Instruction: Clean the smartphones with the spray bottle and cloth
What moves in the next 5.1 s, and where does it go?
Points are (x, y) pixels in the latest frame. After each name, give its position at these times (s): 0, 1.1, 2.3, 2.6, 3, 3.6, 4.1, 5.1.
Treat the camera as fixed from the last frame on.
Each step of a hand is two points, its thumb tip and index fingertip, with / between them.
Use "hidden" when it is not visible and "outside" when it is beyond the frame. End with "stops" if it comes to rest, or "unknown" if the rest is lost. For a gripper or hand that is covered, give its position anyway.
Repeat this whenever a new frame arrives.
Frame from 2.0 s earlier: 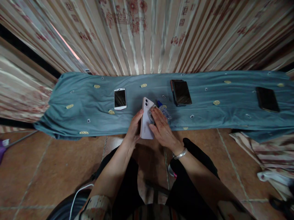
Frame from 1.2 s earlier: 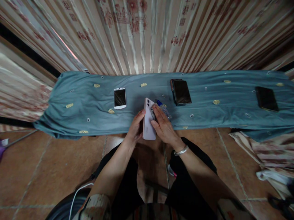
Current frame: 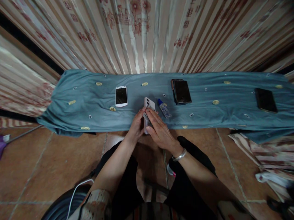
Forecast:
lavender smartphone: hidden (144, 112) (145, 113) (146, 114) (149, 116) (153, 120) stops
small gray cloth: (147, 117) (142, 126) (148, 117) (150, 115) (151, 112) (155, 107) (156, 107) (151, 114)
right hand: (146, 128)/(145, 109) (143, 146)/(141, 123) (148, 132)/(147, 114) (148, 129)/(148, 112) (149, 125)/(150, 108) (153, 116)/(154, 103) (153, 113)/(155, 101) (147, 126)/(149, 107)

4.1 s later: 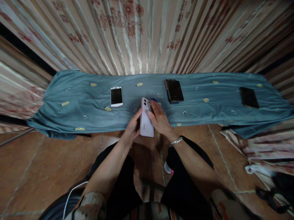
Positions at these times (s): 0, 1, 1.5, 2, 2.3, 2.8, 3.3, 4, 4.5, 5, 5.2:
lavender smartphone: (147, 118) (146, 117) (143, 115) (145, 113) (141, 111) (135, 107) (135, 108) (135, 109) (139, 111) (146, 115) (148, 117)
small gray cloth: (151, 106) (145, 112) (143, 115) (144, 116) (141, 119) (136, 130) (140, 127) (150, 131) (151, 124) (145, 116) (148, 113)
left hand: (143, 109)/(148, 107) (143, 109)/(147, 107) (141, 107)/(144, 106) (143, 106)/(145, 105) (139, 104)/(140, 104) (131, 100)/(135, 99) (126, 99)/(135, 98) (125, 99)/(134, 97) (132, 102)/(141, 101) (142, 106)/(148, 104) (144, 107)/(148, 106)
right hand: (148, 112)/(149, 101) (142, 124)/(143, 106) (141, 126)/(141, 108) (143, 123)/(142, 105) (141, 131)/(139, 111) (138, 146)/(134, 124) (141, 147)/(133, 129) (157, 130)/(145, 128) (164, 118)/(147, 118) (145, 129)/(142, 112) (148, 125)/(144, 108)

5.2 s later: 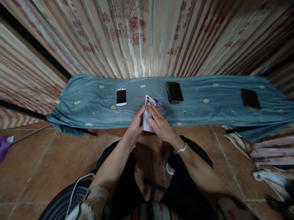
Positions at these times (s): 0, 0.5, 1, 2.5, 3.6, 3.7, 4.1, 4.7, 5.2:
lavender smartphone: (149, 114) (151, 116) (152, 122) (154, 115) (153, 114) (150, 112) (148, 111) (153, 109) (152, 111)
small gray cloth: (148, 110) (152, 106) (151, 106) (160, 105) (157, 105) (155, 107) (152, 110) (148, 114) (144, 116)
left hand: (145, 105)/(149, 105) (147, 107)/(151, 107) (152, 109)/(154, 110) (154, 107)/(154, 108) (151, 106)/(152, 107) (148, 104)/(151, 106) (147, 105)/(150, 107) (146, 105)/(148, 107) unknown
right hand: (148, 120)/(146, 106) (150, 115)/(150, 102) (153, 113)/(149, 102) (158, 102)/(156, 100) (154, 107)/(151, 104) (153, 109)/(150, 106) (146, 117)/(147, 106) (151, 112)/(147, 109) (159, 105)/(149, 106)

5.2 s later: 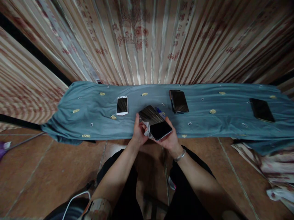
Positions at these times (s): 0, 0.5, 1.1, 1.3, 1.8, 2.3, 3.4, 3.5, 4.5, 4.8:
lavender smartphone: (155, 123) (148, 123) (143, 123) (142, 122) (138, 121) (142, 123) (151, 130) (152, 132) (152, 133) (150, 130)
small gray cloth: (147, 129) (150, 139) (153, 141) (153, 140) (160, 131) (153, 129) (155, 117) (155, 117) (150, 117) (149, 120)
right hand: (164, 117)/(152, 117) (157, 119)/(143, 128) (153, 121)/(145, 133) (152, 122)/(146, 133) (160, 120)/(157, 125) (153, 130)/(151, 127) (154, 125)/(153, 113) (155, 124)/(153, 113) (150, 128)/(147, 115) (148, 133)/(144, 119)

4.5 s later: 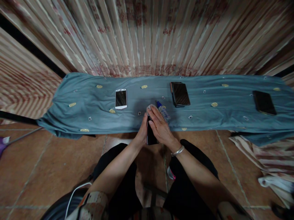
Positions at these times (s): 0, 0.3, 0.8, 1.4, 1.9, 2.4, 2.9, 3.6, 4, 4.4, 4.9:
lavender smartphone: (152, 127) (150, 123) (148, 121) (141, 114) (137, 113) (138, 113) (143, 116) (150, 122) (153, 124) (154, 126) (153, 127)
small gray cloth: (150, 110) (149, 113) (146, 117) (141, 124) (143, 124) (145, 123) (148, 119) (155, 112) (157, 110) (155, 110) (151, 109)
left hand: (146, 113)/(153, 109) (143, 113)/(151, 110) (140, 110)/(153, 111) (132, 106)/(146, 103) (125, 104)/(142, 105) (126, 104)/(143, 106) (135, 108)/(148, 106) (143, 111)/(154, 109) (145, 113)/(155, 110) (147, 114)/(153, 110) (147, 115)/(151, 109)
right hand: (150, 122)/(147, 108) (148, 127)/(144, 113) (146, 131)/(141, 118) (143, 139)/(136, 125) (144, 139)/(139, 126) (146, 138)/(143, 123) (148, 134)/(146, 120) (152, 124)/(151, 110) (153, 122)/(153, 108) (151, 122)/(151, 108) (148, 123)/(146, 109)

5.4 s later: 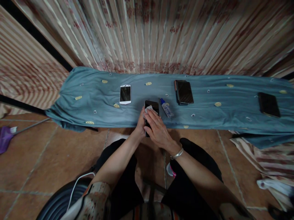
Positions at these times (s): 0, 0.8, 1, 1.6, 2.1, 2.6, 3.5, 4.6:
lavender smartphone: (152, 118) (141, 112) (137, 112) (130, 110) (133, 107) (138, 109) (149, 116) (157, 123)
small gray cloth: (149, 111) (139, 121) (135, 124) (137, 123) (142, 118) (145, 118) (154, 114) (164, 109)
left hand: (144, 108)/(150, 109) (132, 104)/(146, 105) (126, 104)/(142, 106) (118, 102)/(134, 102) (120, 98)/(135, 97) (127, 99)/(144, 100) (142, 106)/(155, 105) (152, 111)/(162, 110)
right hand: (145, 127)/(143, 112) (137, 140)/(132, 124) (133, 145)/(129, 129) (136, 141)/(132, 125) (140, 133)/(139, 117) (143, 131)/(144, 116) (151, 124)/(153, 110) (161, 118)/(161, 107)

